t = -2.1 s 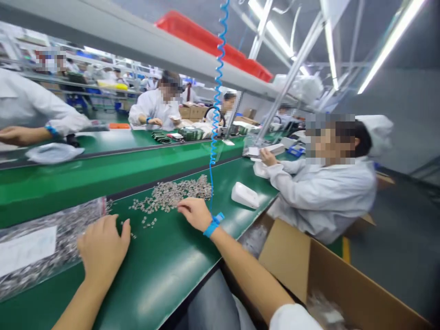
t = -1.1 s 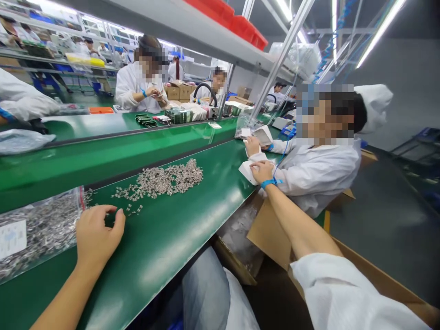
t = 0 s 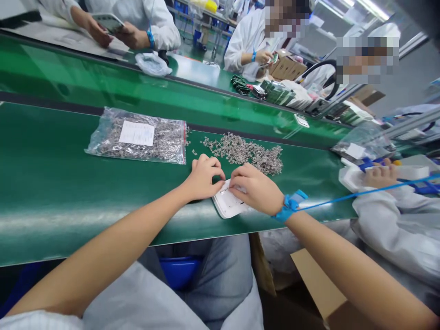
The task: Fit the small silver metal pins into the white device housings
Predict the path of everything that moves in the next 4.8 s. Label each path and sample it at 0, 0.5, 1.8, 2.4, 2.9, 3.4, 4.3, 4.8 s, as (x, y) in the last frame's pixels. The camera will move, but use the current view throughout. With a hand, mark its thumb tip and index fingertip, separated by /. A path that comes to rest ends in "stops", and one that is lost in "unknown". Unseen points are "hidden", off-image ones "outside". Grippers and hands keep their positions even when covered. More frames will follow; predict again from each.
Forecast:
white device housing: (232, 200) (234, 198) (234, 196) (237, 194) (239, 194) (236, 201) (51, 180) (61, 179)
left hand: (224, 182)/(225, 182) (222, 182)/(222, 185) (223, 188)/(221, 186) (224, 188)/(220, 185) (222, 187)/(220, 185) (220, 191)/(218, 186) (110, 154)/(98, 150) (231, 178)/(225, 179)
right hand: (231, 187)/(232, 190) (226, 187)/(230, 185) (238, 196)/(229, 194) (239, 196)/(231, 191) (261, 151)/(256, 147) (229, 164)/(225, 159) (266, 150)/(253, 151) (255, 148)/(251, 151)

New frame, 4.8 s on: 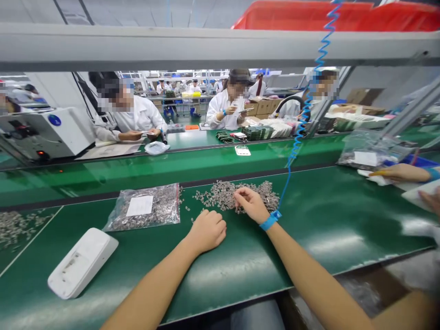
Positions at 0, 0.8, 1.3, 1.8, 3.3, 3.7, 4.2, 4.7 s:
white device housing: hidden hidden hidden (349, 199) (288, 240) (228, 269) (202, 266) (200, 266)
left hand: (224, 227)/(219, 229) (245, 263)/(236, 234) outside (252, 257)/(249, 233) (245, 262)/(242, 254) (245, 260)/(238, 253) (220, 228)/(214, 233) (220, 228)/(218, 232)
right hand: (234, 195)/(235, 197) (236, 197)/(236, 197) (236, 196)/(237, 197) (238, 195)/(238, 197) (285, 222)/(284, 222) (242, 224)/(242, 226) (232, 239)/(231, 245) (224, 245)/(226, 247)

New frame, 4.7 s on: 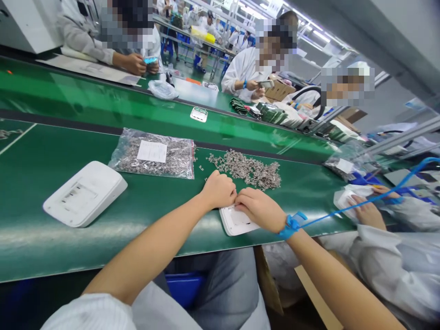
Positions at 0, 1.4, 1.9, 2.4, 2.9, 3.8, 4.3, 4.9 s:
white device housing: (239, 218) (251, 223) (250, 221) (251, 222) (250, 219) (250, 219) (250, 220) (135, 224)
left hand: (235, 191)/(229, 194) (233, 208)/(224, 207) (234, 206)/(226, 206) (235, 206)/(226, 205) (234, 207)/(226, 206) (233, 207)/(226, 205) (235, 207)/(226, 205) (106, 224)/(85, 207)
right hand: (236, 205)/(238, 207) (242, 214)/(238, 213) (243, 215)/(235, 214) (244, 214)/(237, 212) (243, 214)/(237, 213) (241, 213)/(241, 217) (241, 213)/(241, 213) (249, 211)/(248, 214)

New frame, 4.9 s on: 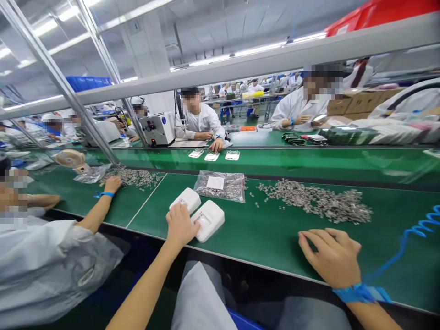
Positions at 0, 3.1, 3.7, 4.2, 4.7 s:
white device housing: (207, 220) hidden (141, 182) stops
right hand: (302, 231)/(304, 236) (257, 204)/(255, 206) (261, 199)/(259, 201) stops

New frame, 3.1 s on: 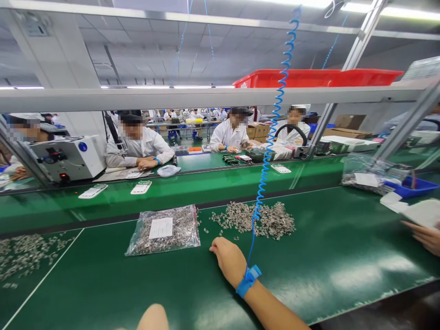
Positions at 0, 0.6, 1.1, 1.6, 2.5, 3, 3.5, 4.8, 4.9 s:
white device housing: hidden hidden hidden hidden (266, 243) (266, 243) (311, 250) (259, 305) (260, 305)
right hand: (215, 247)/(213, 251) (217, 241)/(216, 245) (217, 242)/(217, 247) (217, 242)/(214, 246) (216, 245)/(209, 245) (216, 245)/(213, 249) (312, 234)/(309, 236) (270, 272)/(269, 274) (270, 274)/(269, 273)

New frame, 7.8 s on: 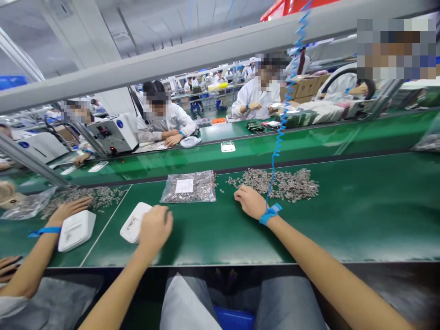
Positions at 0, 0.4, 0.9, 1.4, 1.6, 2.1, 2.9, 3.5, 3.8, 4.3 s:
left hand: (170, 212)/(169, 213) (231, 196)/(232, 190) (227, 191)/(228, 194) (230, 193)/(230, 197) (232, 195)/(230, 198) (228, 194)/(229, 197) stops
right hand: (237, 195)/(236, 200) (232, 184)/(233, 189) (229, 189)/(228, 190) (228, 190)/(229, 190) (228, 190)/(230, 192) stops

